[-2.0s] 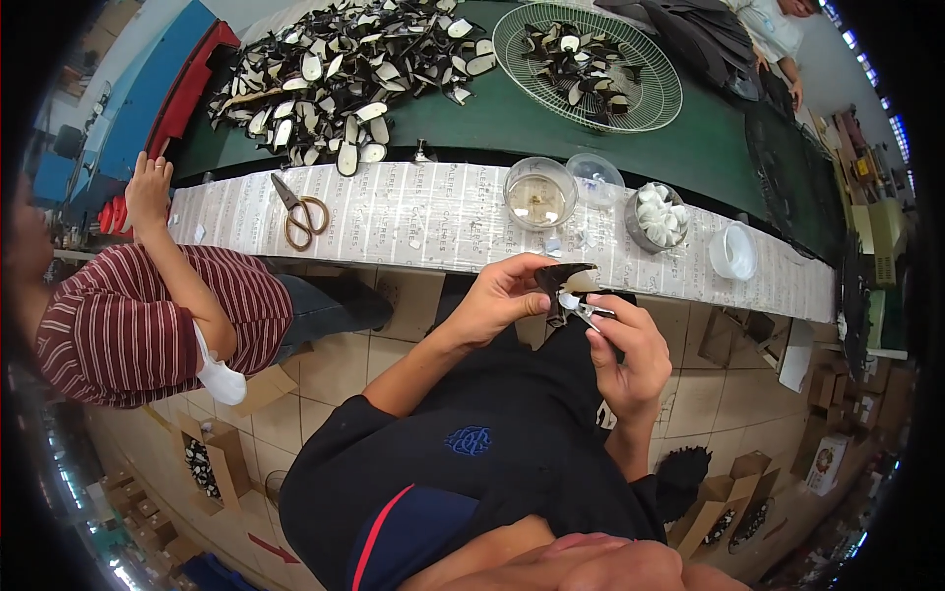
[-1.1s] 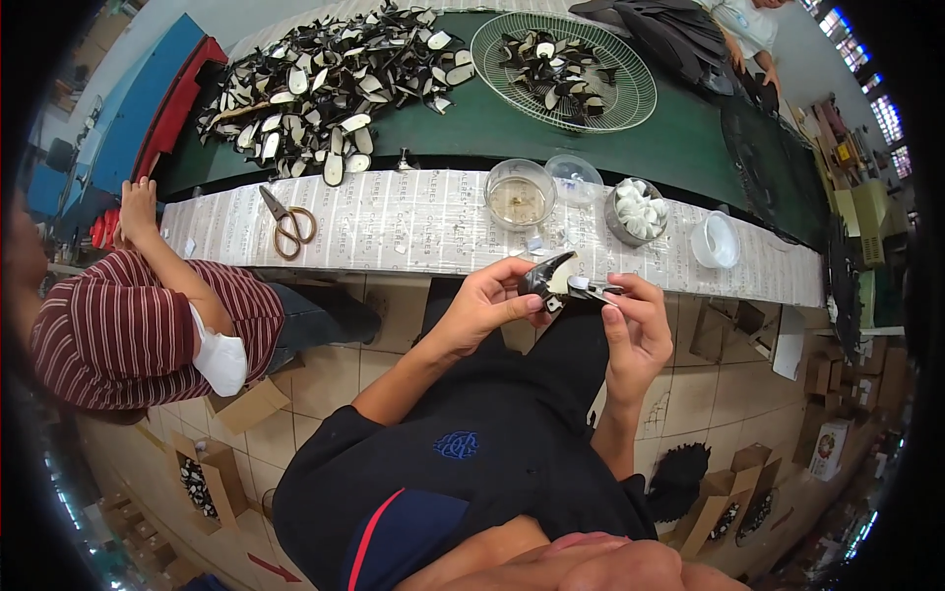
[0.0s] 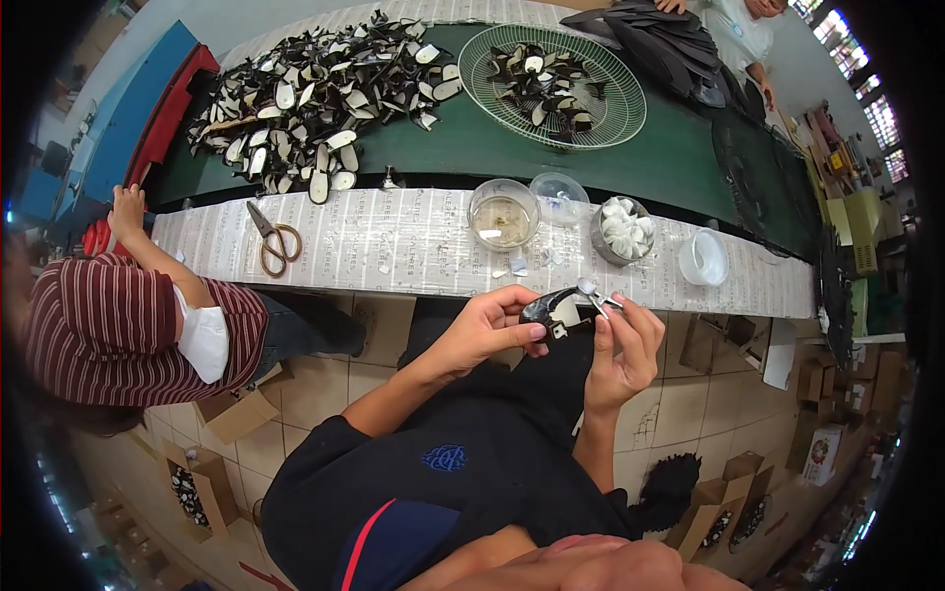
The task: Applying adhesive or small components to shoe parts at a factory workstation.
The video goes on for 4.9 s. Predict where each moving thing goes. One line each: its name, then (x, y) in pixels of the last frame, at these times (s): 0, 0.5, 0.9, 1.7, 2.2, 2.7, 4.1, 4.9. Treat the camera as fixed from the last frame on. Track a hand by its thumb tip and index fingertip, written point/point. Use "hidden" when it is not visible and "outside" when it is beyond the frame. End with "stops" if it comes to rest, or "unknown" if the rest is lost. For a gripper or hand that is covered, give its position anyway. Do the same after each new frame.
metal clip with white swab: (601, 300) (627, 313) (618, 326) (578, 325) (601, 321) (616, 315) (583, 322) (614, 318)
black and cream shoe heel piece: (558, 310) (549, 315) (551, 315) (549, 307) (550, 306) (551, 306) (552, 306) (563, 274)
left hand: (540, 330)/(547, 311) (528, 328)/(540, 313) (535, 329)/(544, 313) (537, 322)/(541, 312) (537, 319)/(538, 309) (537, 317)/(539, 311) (539, 317)/(543, 311) (556, 284)/(558, 278)
right hand: (597, 318)/(605, 307) (644, 327)/(644, 317) (628, 348)/(638, 350) (583, 345)/(594, 338) (603, 341)/(615, 338) (620, 333)/(630, 329) (586, 340)/(598, 336) (637, 329)/(637, 325)

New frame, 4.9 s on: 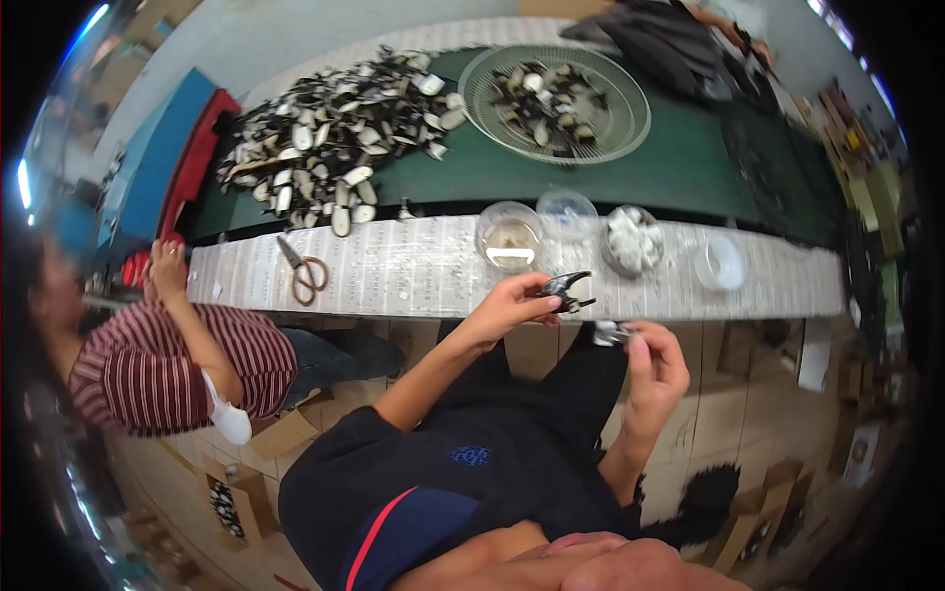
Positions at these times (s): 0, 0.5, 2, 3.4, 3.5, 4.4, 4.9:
metal clip with white swab: (611, 332) (631, 313) (586, 296) (581, 276) (582, 275) (582, 275) (523, 353)
black and cream shoe heel piece: (405, 210) hidden (390, 202) (384, 177) (381, 178) (463, 287) (499, 330)
left hand: (558, 301)/(563, 295) (394, 142)/(376, 131) (410, 203)/(396, 187) (385, 182)/(386, 182) (383, 182)/(385, 179) (467, 301)/(470, 274) (495, 346)/(509, 322)
right hand: (635, 342)/(635, 338) (656, 325)/(649, 318) (608, 296)/(603, 299) (600, 280)/(596, 277) (599, 280)/(595, 276) (599, 277)/(596, 278) (531, 368)/(539, 359)

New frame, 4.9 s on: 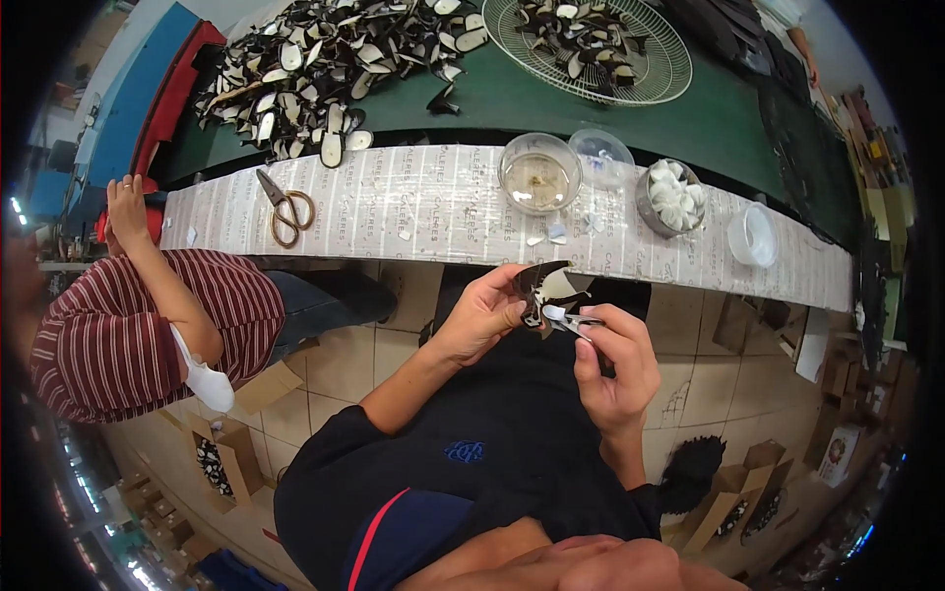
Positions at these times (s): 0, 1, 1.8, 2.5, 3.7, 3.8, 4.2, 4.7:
metal clip with white swab: (570, 319) (561, 355) (673, 382) (654, 406) (572, 384) (572, 385) (587, 377) (591, 356)
black and cream shoe heel piece: (548, 290) (549, 334) (508, 383) (515, 385) (558, 363) (558, 363) (561, 352) (560, 355)
left hand: (527, 305)/(541, 274) (529, 353)/(544, 318) (490, 382)/(517, 363) (491, 391)/(522, 366) (541, 386)/(555, 351) (541, 386)/(557, 351) (542, 377)/(555, 343) (549, 377)/(555, 352)
right hand: (578, 338)/(591, 329) (569, 372)/(581, 360) (699, 397)/(682, 382) (680, 420)/(673, 401) (576, 401)/(588, 391) (576, 399)/(587, 391) (592, 395)/(606, 385) (597, 378)/(604, 368)

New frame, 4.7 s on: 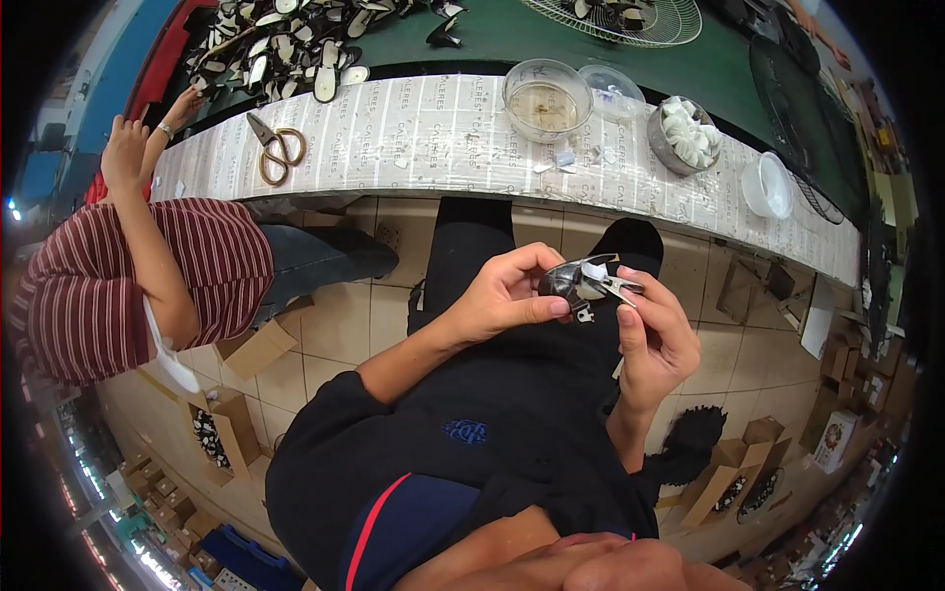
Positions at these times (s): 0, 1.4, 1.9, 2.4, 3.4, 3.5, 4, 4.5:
metal clip with white swab: (610, 282) (645, 283) (606, 274) (636, 273) (621, 286) (615, 288) (625, 283) (628, 283)
black and cream shoe heel piece: (574, 282) (571, 284) (564, 286) (571, 284) (563, 267) stops
left hand: (562, 307)/(568, 279) (555, 301)/(566, 280) (558, 302)/(565, 282) (559, 300)/(566, 281) (564, 282)/(563, 274) stops
right hand: (617, 307)/(625, 296) (646, 311)/(658, 300) (605, 303)/(622, 286) (626, 298)/(643, 287) (624, 310)/(639, 299) (618, 312)/(634, 300) (624, 306)/(639, 296) (625, 306)/(639, 296)

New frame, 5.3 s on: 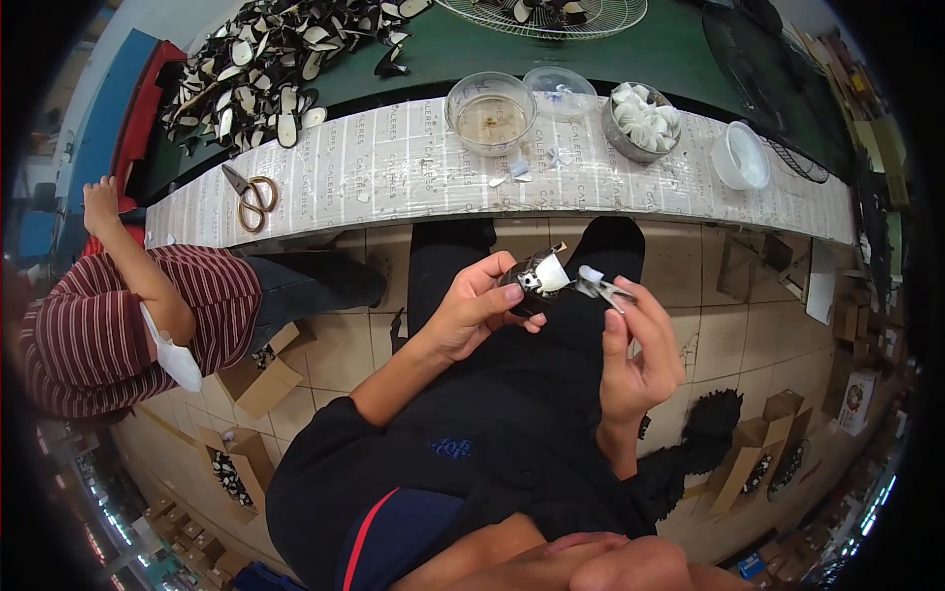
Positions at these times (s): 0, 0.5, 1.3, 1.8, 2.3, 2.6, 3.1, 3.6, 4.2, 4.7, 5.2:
metal clip with white swab: (602, 287) (591, 284) (630, 211) (606, 191) (510, 107) (499, 117) (531, 91) (559, 109) (558, 117) (623, 160) (571, 165)
black and cream shoe heel piece: (537, 278) (536, 278) (542, 98) (538, 9) stops
black and cream shoe heel piece: (391, 64) (391, 64) (391, 64) (401, 58) (406, 11) (406, 14) (402, 17) (402, 15) (402, 14) (374, 11) (438, 135)
left hand: (518, 287)/(517, 286) (520, 290)/(517, 284) outside (403, 64)/(396, 60) (412, 18)/(415, 21) (414, 17)/(416, 23) (411, 17)/(413, 23) (409, 16)/(411, 23) (410, 16)/(412, 22) (364, 29)/(392, 19) (419, 155)/(446, 137)
right hand: (616, 308)/(626, 297) (597, 305)/(609, 295) (651, 225)/(650, 221) (627, 198)/(620, 193) (524, 111)/(526, 105) (511, 122)/(511, 114) (547, 90)/(552, 86) (575, 102)/(583, 103) (573, 118)/(576, 112) (640, 170)/(632, 165) (614, 152)/(600, 147)

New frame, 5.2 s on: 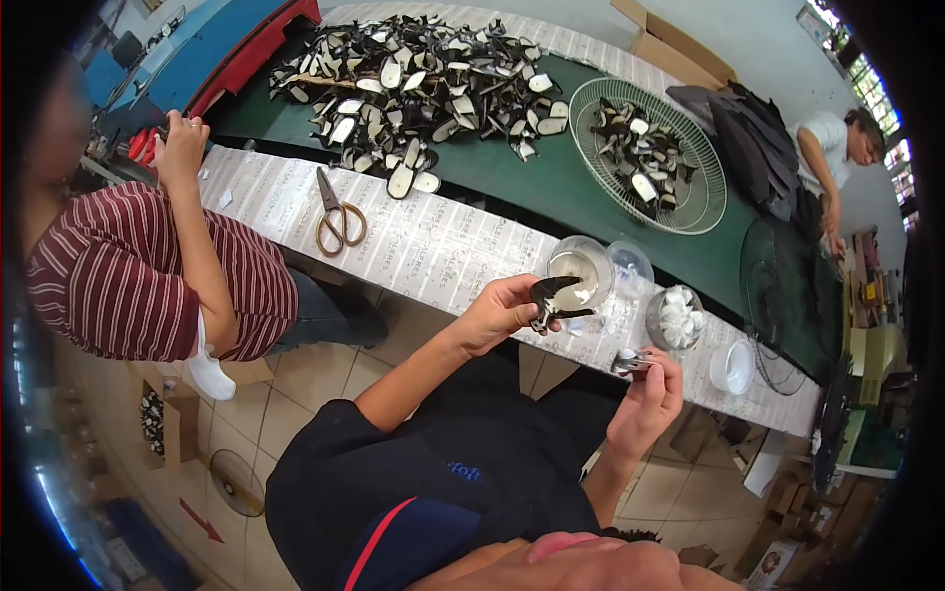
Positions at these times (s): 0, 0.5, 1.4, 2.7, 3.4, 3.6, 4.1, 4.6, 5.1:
metal clip with white swab: (629, 362) (594, 360) (591, 374) (606, 351) (590, 358) (606, 357) (606, 358) (617, 369) (597, 356)
black and cream shoe heel piece: (555, 300) (574, 340) (579, 352) (567, 341) (562, 355) stops
left hand: (536, 307)/(554, 297) (556, 349)/(574, 332) (560, 353)/(574, 339) (546, 350)/(558, 330) (548, 367)/(558, 353) (547, 369)/(553, 357) stops
right hand: (659, 366)/(652, 358) (604, 377)/(615, 366) (602, 388)/(610, 379) (606, 376)/(616, 371) (587, 380)/(597, 373) (603, 377)/(612, 374) (602, 379)/(613, 374) (616, 391)/(629, 385) (595, 377)/(605, 369)

